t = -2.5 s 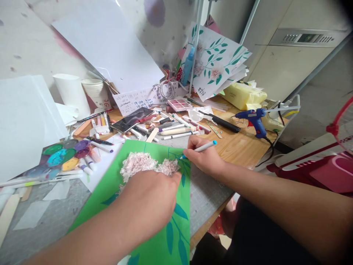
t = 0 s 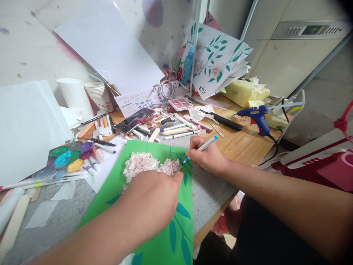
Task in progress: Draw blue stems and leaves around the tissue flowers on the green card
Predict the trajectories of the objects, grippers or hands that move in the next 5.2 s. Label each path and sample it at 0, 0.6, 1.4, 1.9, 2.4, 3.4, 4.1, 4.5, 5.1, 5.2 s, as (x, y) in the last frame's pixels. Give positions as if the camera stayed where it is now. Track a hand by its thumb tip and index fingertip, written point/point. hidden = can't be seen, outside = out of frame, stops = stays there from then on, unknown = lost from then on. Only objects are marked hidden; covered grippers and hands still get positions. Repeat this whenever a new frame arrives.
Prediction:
green card with tissue flowers: (148, 204) (148, 204) (148, 204) (148, 204) (148, 204) (146, 230) (158, 229) (171, 197) (174, 188) (172, 192)
white marker with blue ends: (201, 148) (198, 148) (201, 149) (202, 149) (206, 140) (238, 258) (217, 227) (219, 178) (204, 154) (209, 147)
left hand: (164, 191)/(177, 176) (163, 191)/(177, 177) (163, 191)/(177, 176) (162, 191)/(177, 175) (164, 190)/(178, 175) (127, 159)/(121, 155) (129, 174)/(126, 168) (133, 178)/(131, 172) (133, 181)/(134, 173) (136, 184)/(136, 177)
right hand: (187, 153)/(195, 154) (183, 152)/(190, 153) (188, 154)/(195, 155) (188, 154)/(196, 155) (191, 139)/(199, 142) outside (203, 258)/(212, 249) (207, 194)/(205, 180) (196, 152)/(194, 144) (200, 148)/(196, 140)

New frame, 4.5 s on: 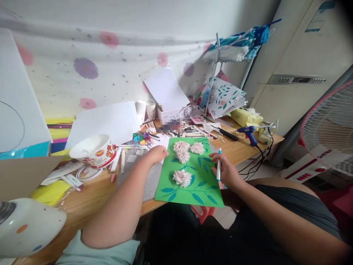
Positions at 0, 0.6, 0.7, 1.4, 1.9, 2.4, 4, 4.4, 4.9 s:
green card with tissue flowers: (189, 169) (190, 164) (190, 162) (189, 162) (189, 162) (189, 162) (189, 162) (189, 162) (193, 161)
white marker with blue ends: (219, 166) (211, 153) (215, 148) (203, 152) (197, 142) (189, 143) (220, 138) stops
left hand: (169, 154)/(167, 152) (174, 150)/(172, 149) (176, 150)/(174, 149) (187, 153)/(186, 154) (182, 144)/(182, 146) (178, 140)/(180, 141) (155, 146)/(152, 146) (158, 148)/(155, 146) (163, 149)/(160, 147)
right hand: (209, 163)/(209, 158) (206, 145)/(205, 142) (208, 142)/(207, 139) (196, 148)/(199, 150) (189, 144)/(193, 146) (179, 141)/(183, 147) (219, 137)/(217, 138) (217, 155)/(213, 151) (222, 171)/(211, 161)

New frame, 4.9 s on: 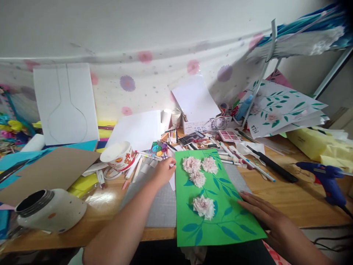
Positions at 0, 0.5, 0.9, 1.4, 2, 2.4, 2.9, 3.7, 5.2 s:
green card with tissue flowers: (208, 193) (201, 190) (199, 190) (199, 189) (204, 193) stops
left hand: (177, 165)/(175, 161) (176, 166)/(174, 165) (173, 167)/(171, 167) (173, 169)/(170, 170) (177, 172)/(174, 174) (182, 175)/(180, 175) (178, 171)/(175, 169) (166, 162)/(163, 160) (225, 223)/(221, 205)
right hand: (252, 221)/(236, 202) (246, 199)/(232, 192) (230, 153)/(229, 149) (214, 148)/(214, 145) (212, 147)/(211, 144) (215, 148)/(214, 144) (218, 147)/(217, 149) (243, 137)/(244, 132) (270, 219)/(266, 220)

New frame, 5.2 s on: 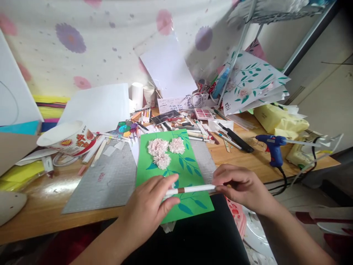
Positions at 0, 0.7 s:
white marker with brown ends: (192, 189) (223, 160)
left hand: (176, 197)/(177, 181) (207, 228)/(188, 232)
right hand: (219, 187)/(216, 188) (211, 154)/(210, 155)

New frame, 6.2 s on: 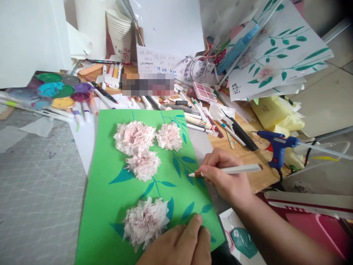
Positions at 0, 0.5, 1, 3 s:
white marker with brown ends: (227, 171) (229, 174) (230, 174) (235, 169)
right hand: (201, 164)/(210, 172) (201, 167)/(211, 179) (201, 168)/(212, 180) (208, 160)/(215, 171)

